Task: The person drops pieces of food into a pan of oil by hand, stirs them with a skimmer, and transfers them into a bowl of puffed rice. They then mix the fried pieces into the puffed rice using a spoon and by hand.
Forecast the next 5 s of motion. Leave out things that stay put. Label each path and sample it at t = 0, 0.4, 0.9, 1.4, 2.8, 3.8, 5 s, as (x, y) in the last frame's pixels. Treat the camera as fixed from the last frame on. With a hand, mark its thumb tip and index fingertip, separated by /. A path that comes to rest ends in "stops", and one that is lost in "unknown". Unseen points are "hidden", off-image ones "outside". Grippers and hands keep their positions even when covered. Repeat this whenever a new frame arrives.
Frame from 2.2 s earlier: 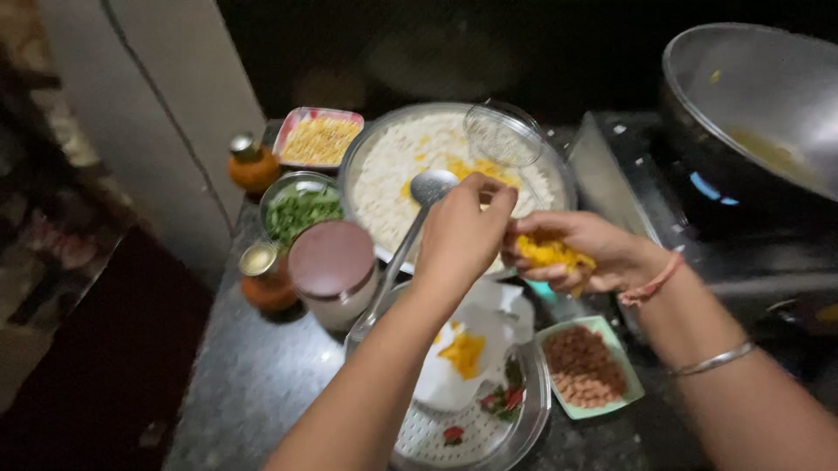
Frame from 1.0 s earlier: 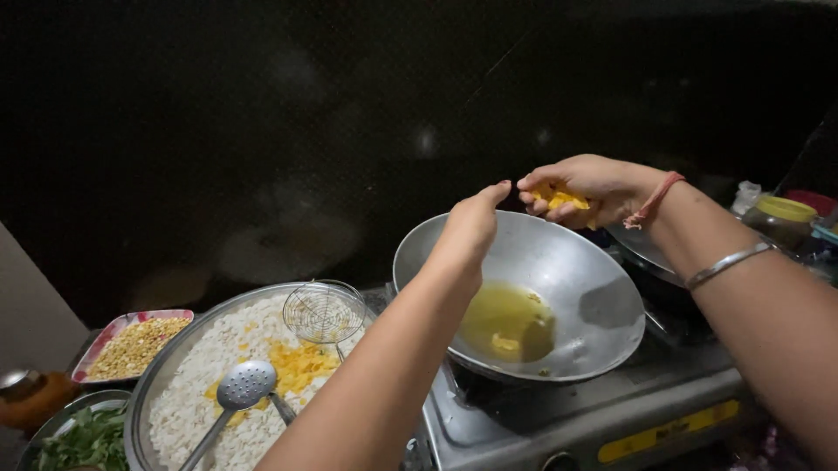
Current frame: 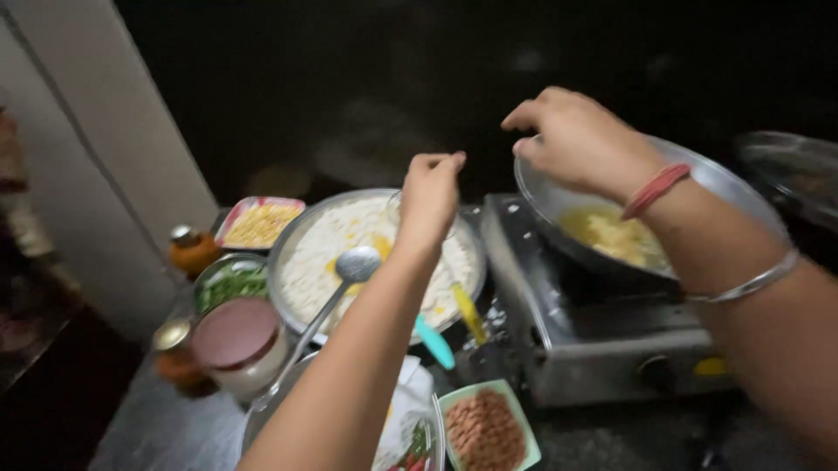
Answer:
handful of yellow flakes: (353, 440) (353, 440) (343, 449) hidden (636, 161) hidden hidden
white paper napkin: (407, 403) (407, 403) (361, 467) (360, 441) (386, 440) (386, 440) hidden
wire skimmer with yellow handle: (397, 209) (397, 209) (397, 209) (397, 209) (397, 209) (414, 215) (613, 64)
left hand: (456, 154)/(449, 162) (353, 299)/(351, 300) outside/(333, 416) (358, 396)/(340, 355) (539, 145)/(525, 151) (428, 232)/(426, 217) (593, 28)/(569, 7)
right hand: (517, 148)/(512, 125) (389, 326)/(386, 322) outside/(364, 414) (342, 434)/(337, 418) (626, 159)/(619, 151) (447, 281)/(451, 274) (745, 97)/(759, 93)

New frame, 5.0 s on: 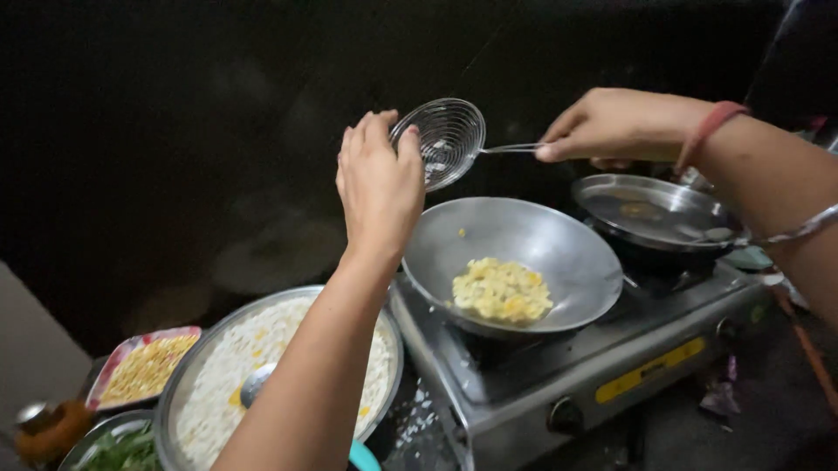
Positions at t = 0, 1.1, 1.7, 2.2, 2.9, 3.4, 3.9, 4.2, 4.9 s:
wire skimmer with yellow handle: (443, 144) (525, 223) (508, 243) (551, 219) (560, 224) (506, 262) (542, 240) (567, 219) (501, 265)
left hand: (408, 127)/(387, 111) (487, 154)/(449, 155) (491, 156)/(450, 158) (490, 156)/(451, 160) (488, 157)/(449, 160) (482, 149)/(447, 154) (482, 156)/(446, 160) (480, 155)/(444, 162) (477, 160)/(442, 164)
right hand: (544, 157)/(556, 150) (631, 204)/(621, 192) (623, 220)/(610, 206) (644, 206)/(635, 194) (650, 201)/(642, 193) (619, 235)/(604, 225) (635, 218)/(625, 208) (656, 202)/(652, 191) (594, 242)/(593, 247)

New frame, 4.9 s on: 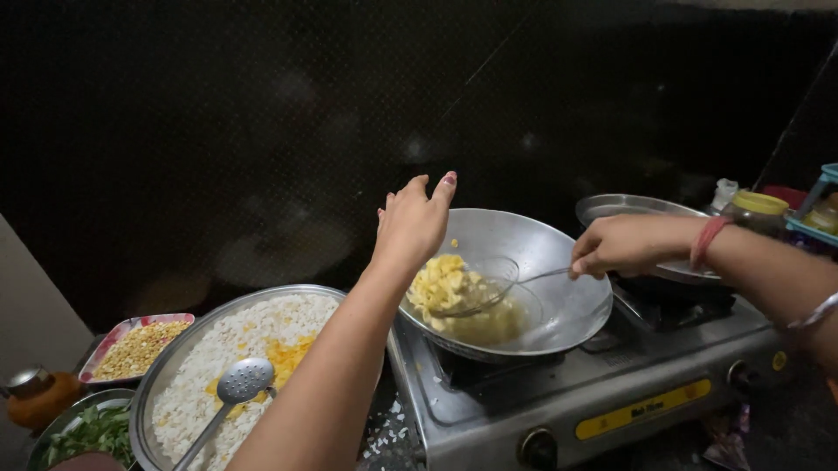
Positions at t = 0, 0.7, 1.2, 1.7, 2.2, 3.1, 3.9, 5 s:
wire skimmer with yellow handle: (474, 287) (518, 242) (464, 274) (468, 285) (498, 250) (504, 256) (472, 253) (513, 259)
left hand: (449, 176)/(420, 177) (429, 154)/(399, 152) (427, 157)/(397, 155) (423, 146)/(398, 144) (426, 151)/(401, 150) (430, 157)/(405, 156) (434, 160)/(408, 161) (437, 163)/(411, 163)
right hand: (576, 272)/(578, 276) (631, 235)/(620, 222) (583, 278)/(570, 283) (610, 276)/(597, 271) (622, 257)/(605, 241) (625, 257)/(608, 242) (592, 261)/(578, 249) (625, 253)/(610, 249)

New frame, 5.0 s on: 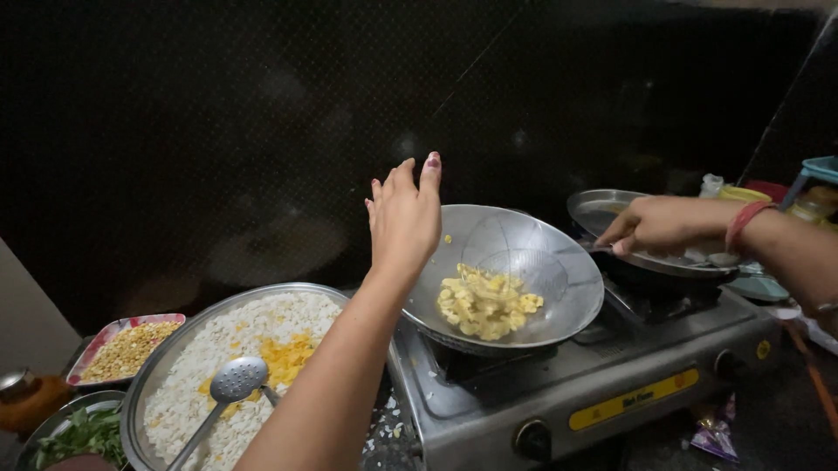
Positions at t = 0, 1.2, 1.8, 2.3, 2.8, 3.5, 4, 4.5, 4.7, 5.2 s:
wire skimmer with yellow handle: (508, 256) (462, 287) (524, 222) (471, 290) (465, 274) (478, 257) (469, 300) (450, 280) (455, 265) (470, 239)
left hand: (433, 160)/(406, 161) (427, 155)/(401, 157) (435, 154)/(408, 154) (425, 154)/(400, 154) (424, 152)/(398, 152) (425, 155)/(399, 155) (422, 155)/(395, 155) (416, 157)/(390, 157) (411, 156)/(386, 156) (421, 153)/(396, 154)
right hand: (618, 249)/(604, 246) (578, 282)/(558, 289) (632, 234)/(616, 223) (595, 292)/(570, 297) (591, 274)/(569, 282) (589, 268)/(573, 259) (593, 299)/(568, 306) (556, 292)/(540, 302) (561, 284)/(545, 291) (578, 269)/(557, 276)

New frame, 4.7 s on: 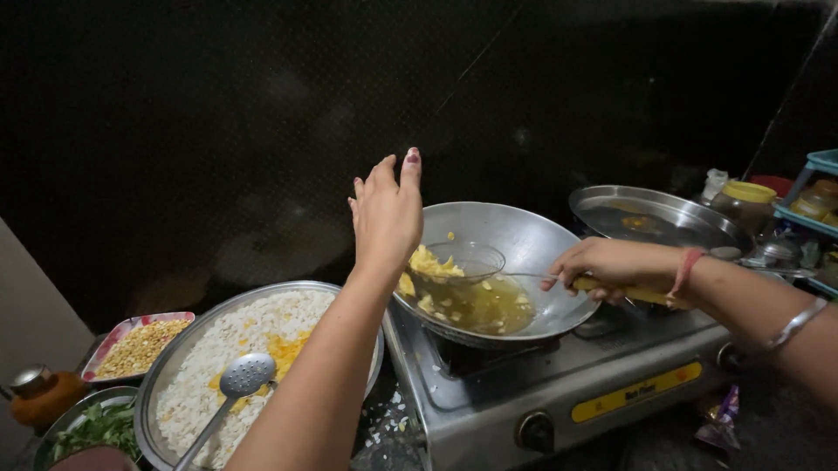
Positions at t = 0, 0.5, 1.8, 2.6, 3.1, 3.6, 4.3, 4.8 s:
wire skimmer with yellow handle: (458, 263) (472, 237) (479, 270) (453, 263) (529, 228) (492, 266) (459, 272) (455, 266)
left hand: (413, 155)/(389, 156) (422, 152)/(399, 154) (414, 159)/(390, 160) (409, 161)/(385, 162) (411, 164)/(389, 165) (412, 166)/(389, 166) (395, 170)/(374, 172) (393, 174)/(373, 177)
right hand: (563, 280)/(548, 288) (580, 266)/(560, 273) (597, 284)/(578, 274) (565, 282)/(543, 292) (627, 250)/(618, 243) (611, 284)/(590, 277) (569, 297)/(549, 300) (562, 288)/(542, 294)

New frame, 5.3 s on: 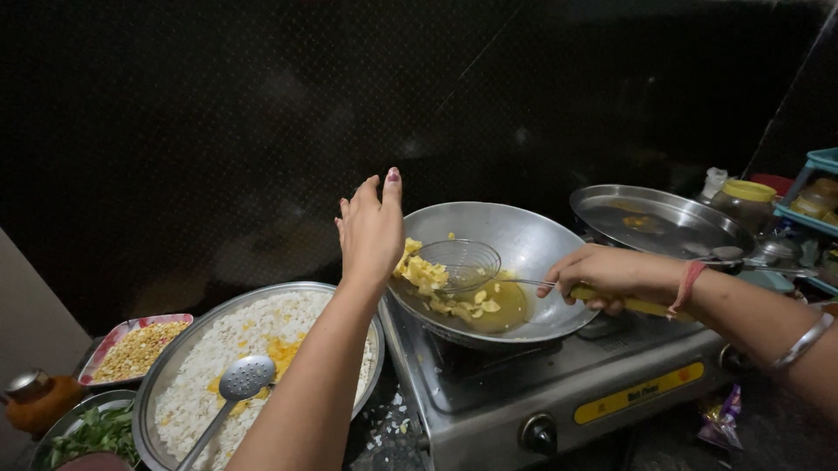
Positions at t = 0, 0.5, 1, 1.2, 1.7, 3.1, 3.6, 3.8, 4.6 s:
wire skimmer with yellow handle: (456, 266) (469, 251) (542, 241) (514, 258) (478, 293) (467, 237) (471, 235) (472, 225) (501, 208)
left hand: (393, 175)/(371, 177) (395, 177)/(373, 179) (398, 178)/(376, 180) (398, 179)/(378, 181) (394, 181)/(372, 183) (360, 207)/(343, 212) (350, 213)/(335, 217) (332, 229)/(319, 234) (243, 376)/(209, 372)
right hand: (563, 291)/(544, 295) (576, 278)/(558, 283) (644, 259)/(631, 248) (629, 271)/(610, 266) (601, 299)/(579, 308) (584, 265)/(568, 271) (589, 264)/(572, 273) (587, 254)/(574, 262) (623, 235)/(607, 239)

